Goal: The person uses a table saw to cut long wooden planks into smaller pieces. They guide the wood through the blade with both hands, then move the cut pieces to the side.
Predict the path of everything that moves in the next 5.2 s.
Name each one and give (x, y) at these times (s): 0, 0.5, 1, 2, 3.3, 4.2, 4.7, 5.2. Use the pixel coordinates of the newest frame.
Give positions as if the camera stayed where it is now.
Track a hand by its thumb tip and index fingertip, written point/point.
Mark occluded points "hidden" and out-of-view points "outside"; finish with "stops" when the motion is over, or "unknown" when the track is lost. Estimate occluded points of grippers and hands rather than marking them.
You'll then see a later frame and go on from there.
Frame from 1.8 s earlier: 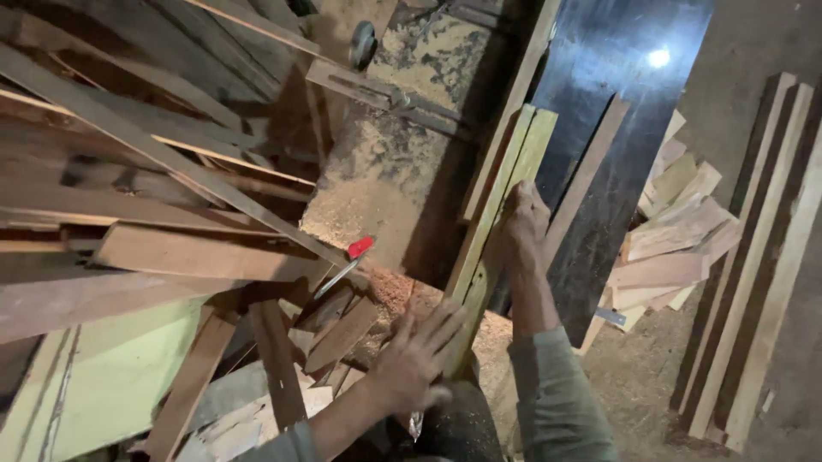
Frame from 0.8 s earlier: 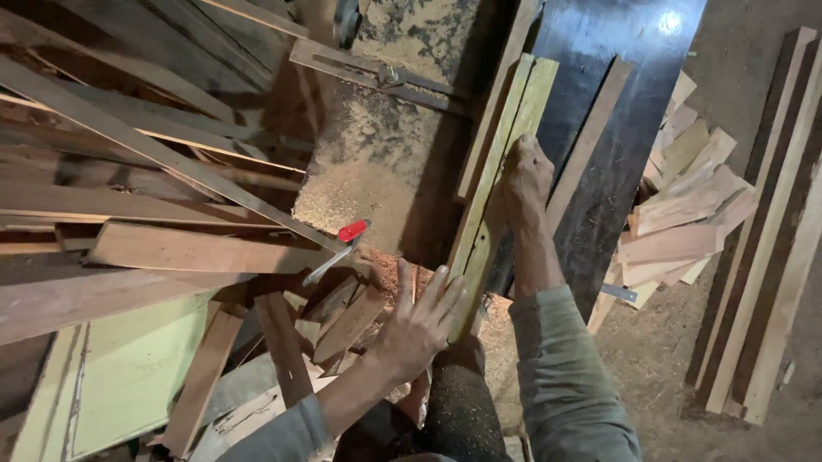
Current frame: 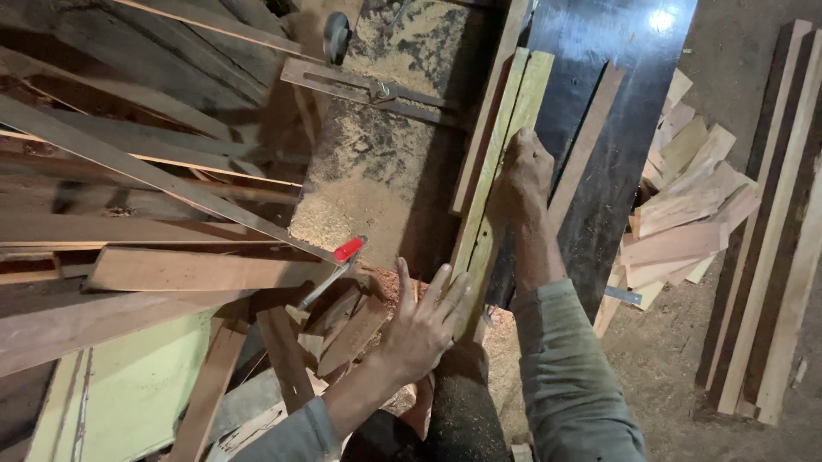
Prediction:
yellowish wooden plank: (496, 195) (502, 187) (505, 173) (507, 152) (509, 126) (512, 110) (517, 105) (518, 105)
left hand: (436, 313)/(476, 287) (450, 328)/(473, 282) (452, 316)/(476, 270) (455, 304)/(477, 254) (458, 271)/(474, 233) (462, 251)/(479, 213) (471, 240)/(489, 200) (462, 232)/(494, 194)
right hand: (524, 135)/(519, 141) (526, 123)/(524, 125) (523, 113)/(522, 122) (510, 160)/(502, 169) (516, 130)/(516, 132) (517, 113)/(514, 117) (523, 105)/(522, 112) (500, 180)/(504, 176)

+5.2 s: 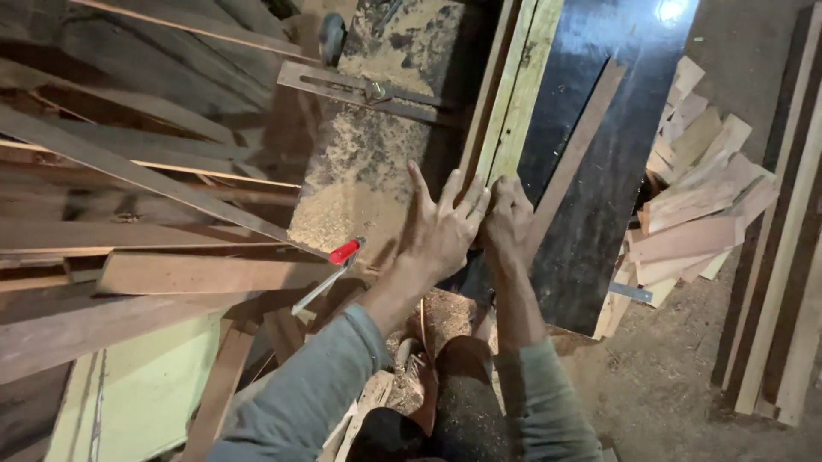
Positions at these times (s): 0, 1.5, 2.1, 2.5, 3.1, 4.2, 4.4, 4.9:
yellowish wooden plank: (511, 103) (517, 102) (519, 92) (524, 85) (526, 74) (528, 63) stops
left hand: (456, 234)/(488, 195) (474, 206)/(496, 163) (477, 191)/(500, 148) (481, 182)/(502, 136) (485, 170)/(507, 124) (496, 158)/(514, 102) (496, 154)/(515, 100) (499, 142)/(518, 88)
right hand: (496, 179)/(501, 176) (511, 144)/(510, 147) (516, 131)/(513, 132) (514, 125)/(514, 125) (522, 111)/(517, 115) (533, 88)/(527, 116) (534, 85)/(523, 113) (537, 76)/(524, 104)

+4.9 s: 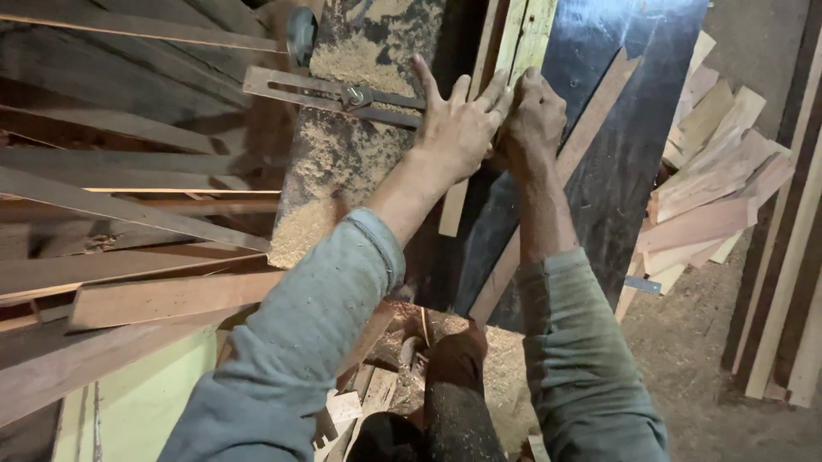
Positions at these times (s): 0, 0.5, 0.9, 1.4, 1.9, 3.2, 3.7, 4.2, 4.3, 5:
yellowish wooden plank: (524, 54) (527, 37) (529, 29) (531, 23) (534, 9) outside outside outside outside outside
left hand: (494, 150)/(513, 88) (495, 139)/(513, 79) (495, 133)/(515, 73) (492, 125)/(516, 64) (496, 122)/(517, 57) (499, 104)/(520, 43) (499, 97)/(523, 36) (499, 91)/(524, 27) (497, 91)/(524, 26) (507, 57)/outside
right hand: (535, 75)/(521, 106) (536, 63)/(521, 95) (539, 54)/(527, 88) (540, 47)/(523, 80) (542, 39)/(531, 72) (545, 27)/(539, 58) (547, 11)/(534, 49) (549, 6)/(538, 44) (550, 4)/(536, 42) outside/(537, 13)

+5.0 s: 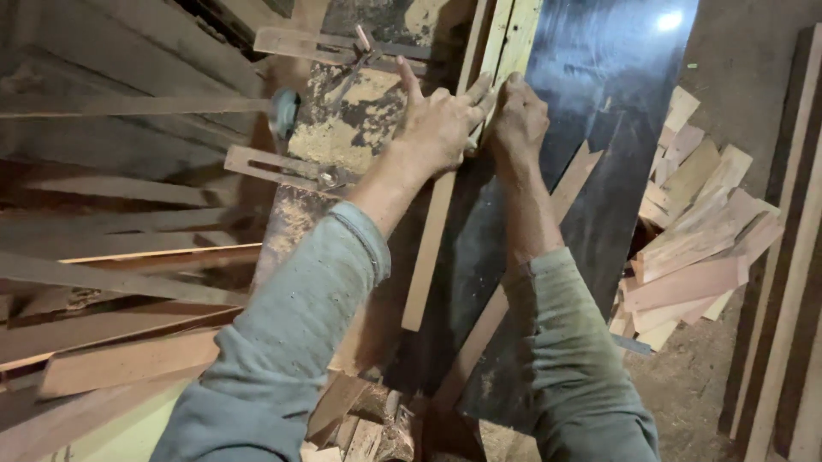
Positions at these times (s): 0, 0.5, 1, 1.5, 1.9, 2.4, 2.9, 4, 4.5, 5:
yellowish wooden plank: (510, 54) outside outside outside (699, 55) (796, 286) outside (433, 424) (425, 404) (420, 409)
left hand: (475, 151)/(499, 95) (490, 110)/(512, 35) (489, 12)/outside (546, 4)/outside (699, 113)/(639, 89) (740, 366)/(722, 312) outside/(725, 393) outside outside outside
right hand: (520, 78)/(505, 111) (538, 7)/(521, 43) outside (704, 91)/(680, 93) (795, 91)/(720, 113) (717, 292)/(719, 294) (764, 427)/(740, 406) (434, 407)/(460, 392) (414, 391)/(440, 377) (438, 370)/(437, 396)

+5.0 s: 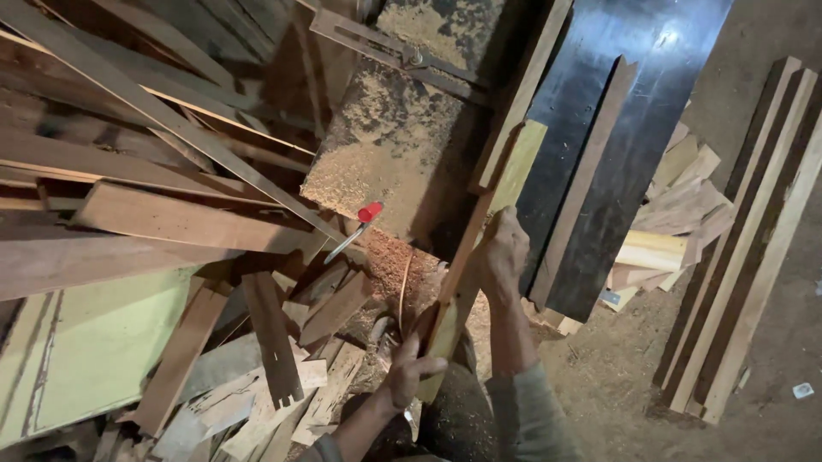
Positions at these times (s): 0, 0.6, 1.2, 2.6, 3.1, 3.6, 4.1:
yellowish wooden plank: (483, 250) (497, 216) (508, 194) (516, 173) (521, 163) (526, 144) (530, 138)
left hand: (445, 362)/(448, 316) (463, 320)/(461, 276) (475, 301)/(467, 253) (454, 299)/(475, 277) (465, 298)/(467, 289) (465, 282)/(474, 273) (464, 277)/(467, 273)
right hand: (507, 216)/(501, 239) (529, 170)/(526, 196) (537, 147)/(525, 175) (534, 117)/(540, 129) (508, 137)/(560, 124) (512, 129)/(559, 113) (524, 112)/(568, 105)

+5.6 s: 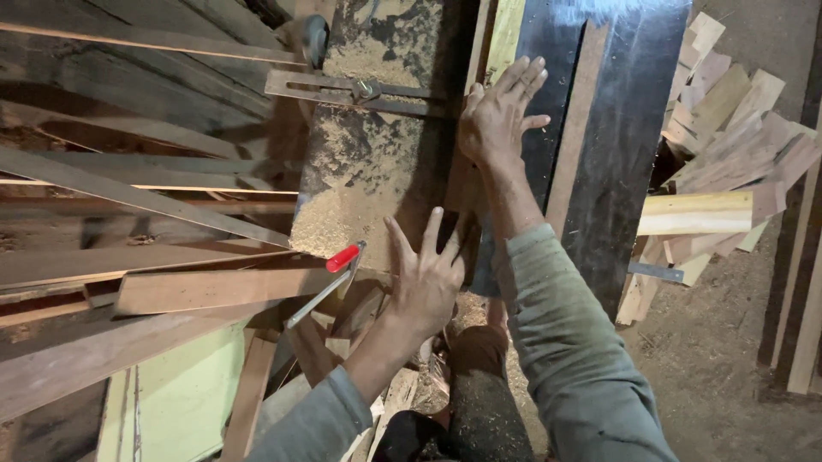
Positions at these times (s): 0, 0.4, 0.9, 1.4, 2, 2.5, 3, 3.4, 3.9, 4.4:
yellowish wooden plank: (488, 109) (489, 104) (488, 96) (482, 119) (489, 92) (490, 82) (490, 76) (491, 70) (490, 65) (489, 57)
left hand: (438, 279)/(450, 276) (443, 269)/(460, 254) (449, 256)/(463, 248) (451, 245)/(454, 250) (439, 232)/(454, 239) (460, 231)/(457, 223) (455, 219)/(452, 218) (458, 214)/(457, 210) (464, 203)/(467, 197) (473, 189)/(475, 177)
right hand: (481, 82)/(529, 59) (481, 73)/(529, 50) (486, 62)/(532, 37) (474, 112)/(514, 81) (477, 94)/(519, 61) (478, 85)/(518, 51) (480, 77)/(519, 42) (482, 71)/(521, 36) (484, 59)/(523, 25) (484, 51)/(522, 15)

